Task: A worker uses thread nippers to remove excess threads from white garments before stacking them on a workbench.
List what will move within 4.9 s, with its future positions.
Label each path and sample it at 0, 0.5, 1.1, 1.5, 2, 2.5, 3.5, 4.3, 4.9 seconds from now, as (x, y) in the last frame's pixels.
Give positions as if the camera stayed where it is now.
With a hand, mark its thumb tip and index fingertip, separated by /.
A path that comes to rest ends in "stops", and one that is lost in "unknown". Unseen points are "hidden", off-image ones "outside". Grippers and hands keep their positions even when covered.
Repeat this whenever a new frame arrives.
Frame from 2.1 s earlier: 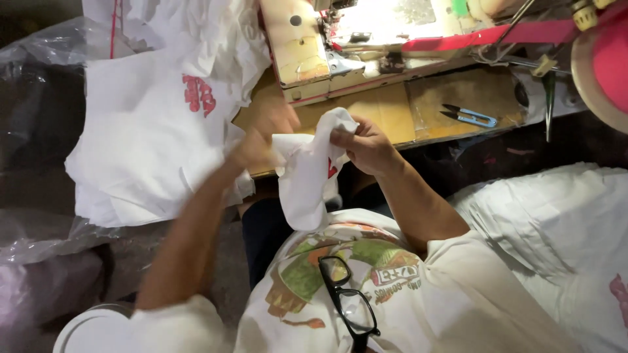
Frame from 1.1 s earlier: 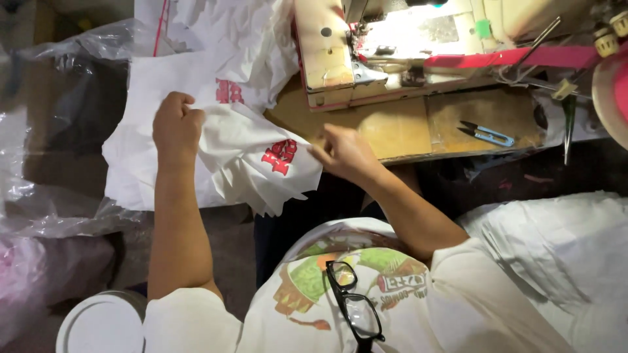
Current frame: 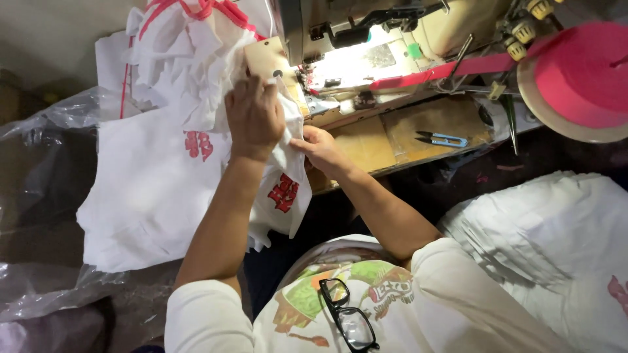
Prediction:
blue thread nippers: (443, 140) (443, 140) (443, 140) (443, 140) (443, 140) (443, 140) (443, 140) (449, 141) (485, 105)
white garment with red logo: (280, 172) (285, 166) (287, 154) (293, 145) (290, 151) (289, 142) (279, 123) (283, 116) (282, 111)
left hand: (271, 94)/(272, 90) (314, 125)/(312, 105) (312, 116)/(313, 105) (284, 162)/(287, 158) (288, 195)/(288, 185) (269, 151)/(277, 147) (287, 97)/(289, 78) (280, 93)/(274, 67) (284, 173)/(273, 154)
right hand: (289, 139)/(295, 142) (309, 162)/(305, 162) (305, 134)/(305, 137) (312, 136)/(314, 136) (318, 130)/(318, 131) (326, 128)/(324, 125) (303, 136)/(297, 131) (387, 147)/(387, 139) (478, 113)/(488, 99)

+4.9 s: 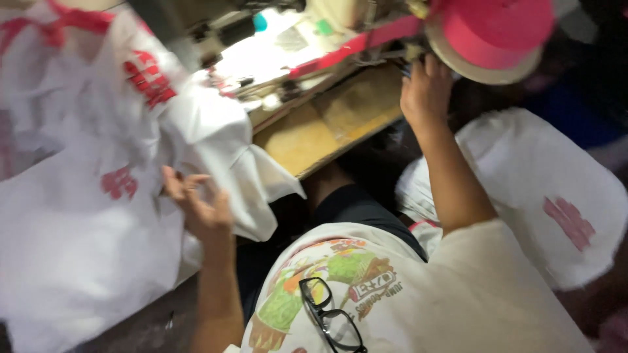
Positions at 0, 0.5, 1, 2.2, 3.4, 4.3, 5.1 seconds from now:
blue thread nippers: (407, 71) (418, 78) stops
white garment with red logo: (201, 127) (204, 139) (204, 144) (169, 96) (138, 77) stops
white garment with red logo: (88, 250) (88, 250) (88, 250) (88, 250) (88, 250) (77, 257) (107, 238)
left hand: (224, 194)/(204, 177) (233, 217)/(229, 211) (227, 219)/(228, 206) (235, 128)/(234, 114) (170, 266)/(157, 260) (38, 305)/(37, 292) (112, 312)/(126, 294)
right hand: (403, 81)/(407, 65) (276, 164)/(262, 159) (267, 168)/(266, 165) (252, 123)/(250, 127) (238, 164)/(237, 163) (115, 271)/(90, 270) (200, 192)/(187, 181)

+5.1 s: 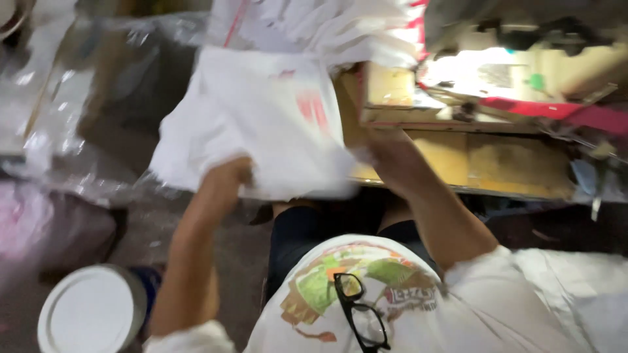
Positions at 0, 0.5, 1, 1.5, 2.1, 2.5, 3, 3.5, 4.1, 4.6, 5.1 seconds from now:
white garment with red logo: (280, 127) (370, 164) (359, 157) (372, 156) (387, 141) (385, 122) (382, 112) (385, 110) (388, 121) (387, 127) (395, 131)
left hand: (239, 180)/(254, 175) (382, 111)/(392, 95) (407, 126)/(410, 98) (413, 117)/(418, 105) (368, 152)/(374, 148) (382, 85)/(388, 79) (404, 96)/(409, 73) (400, 79)/(405, 73) (416, 110)/(422, 108) (362, 184)/(365, 176) (359, 168)/(372, 159)
right hand: (345, 143)/(343, 128) (418, 110)/(420, 117) (395, 139)/(391, 135) (402, 125)/(403, 127) (416, 130)/(417, 141) (401, 120)/(403, 117) (402, 116)/(397, 116) (395, 129)/(391, 128) (398, 130)/(395, 127) (411, 137)/(406, 132) (417, 152)/(420, 152)

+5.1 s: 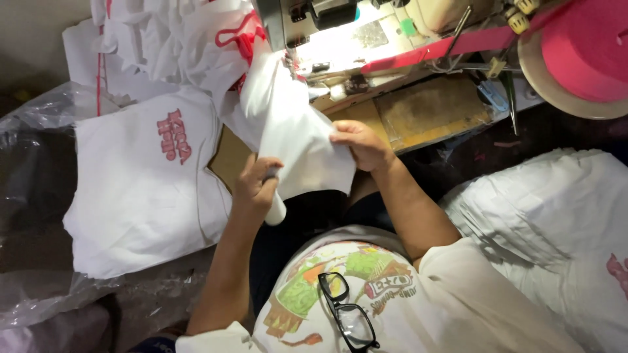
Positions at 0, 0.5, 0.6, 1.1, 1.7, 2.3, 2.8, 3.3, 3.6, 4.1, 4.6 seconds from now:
white garment with red logo: (289, 132) (255, 80) (255, 77) (229, 42) (229, 73) (229, 73) (229, 73) (229, 73) (229, 73) hidden hidden
white garment with red logo: (147, 181) (147, 181) (147, 181) (147, 181) (127, 194) (129, 209) (130, 202) (268, 198) (276, 187) (284, 188) (288, 182)
left hand: (274, 182)/(282, 168) (294, 110)/(293, 92) (290, 106)/(287, 89) (271, 61)/(255, 36) (174, 222)/(177, 223) (109, 229)/(112, 227) (175, 242)/(163, 228) (234, 139)/(240, 131) (283, 119)/(284, 110) (295, 122)/(293, 96) (307, 114)/(300, 91)
right hand: (327, 138)/(330, 137) (297, 113)/(301, 112) (302, 110)/(304, 111) (315, 119)/(316, 123) (249, 166)/(247, 162) (220, 184)/(217, 182) (211, 208)/(196, 209) (313, 99)/(302, 109) (293, 136)/(311, 127) (325, 116)/(318, 122) (297, 127)/(295, 128)

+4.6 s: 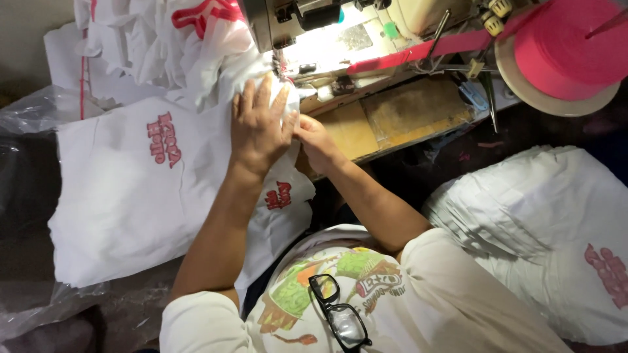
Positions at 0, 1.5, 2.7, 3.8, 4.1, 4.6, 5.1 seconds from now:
white garment with red logo: (275, 176) (264, 123) (261, 132) (280, 124) (260, 104) (233, 90) (226, 85)
left hand: (293, 112)/(286, 90) (284, 112)/(281, 94) (281, 104)/(283, 96) (272, 178)/(282, 169) (258, 104)/(253, 102) (279, 104)/(265, 77) (202, 77)/(170, 47)
right hand: (283, 125)/(281, 126) (281, 116)/(283, 115) (287, 137)/(283, 138) (310, 128)/(311, 128) (286, 121)/(288, 117) (286, 112)/(287, 117) (302, 135)/(303, 142)

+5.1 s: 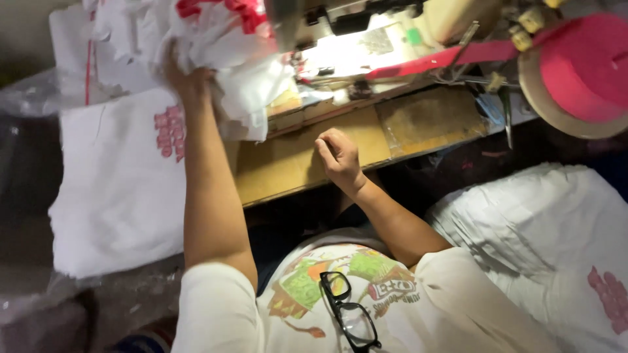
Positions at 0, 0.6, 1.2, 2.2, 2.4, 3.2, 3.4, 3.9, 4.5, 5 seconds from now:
white garment with red logo: (240, 78) (201, 69) (220, 61) (220, 61) (220, 61) (220, 61) (220, 61) (220, 61) hidden hidden
white garment with red logo: (123, 181) (123, 181) (132, 193) (278, 185) (286, 178) (288, 150) (289, 148) (293, 156) (278, 127) (270, 109)
left hand: (215, 67)/(183, 33) (159, 120)/(167, 139) (187, 234)/(160, 222) (302, 130)/(306, 101) (316, 121)/(313, 97) (293, 152)/(294, 141) (290, 198)/(289, 193) (271, 220)/(278, 205) (240, 101)/(250, 93) (297, 97)/(292, 72)
right hand: (319, 138)/(319, 145) (315, 143)/(314, 148) (186, 216)/(166, 212) (305, 139)/(302, 139) (306, 137)/(302, 139) (313, 124)/(313, 125) (320, 125)/(323, 126) (318, 152)/(313, 142) (309, 122)/(309, 112) (307, 111)/(304, 113)

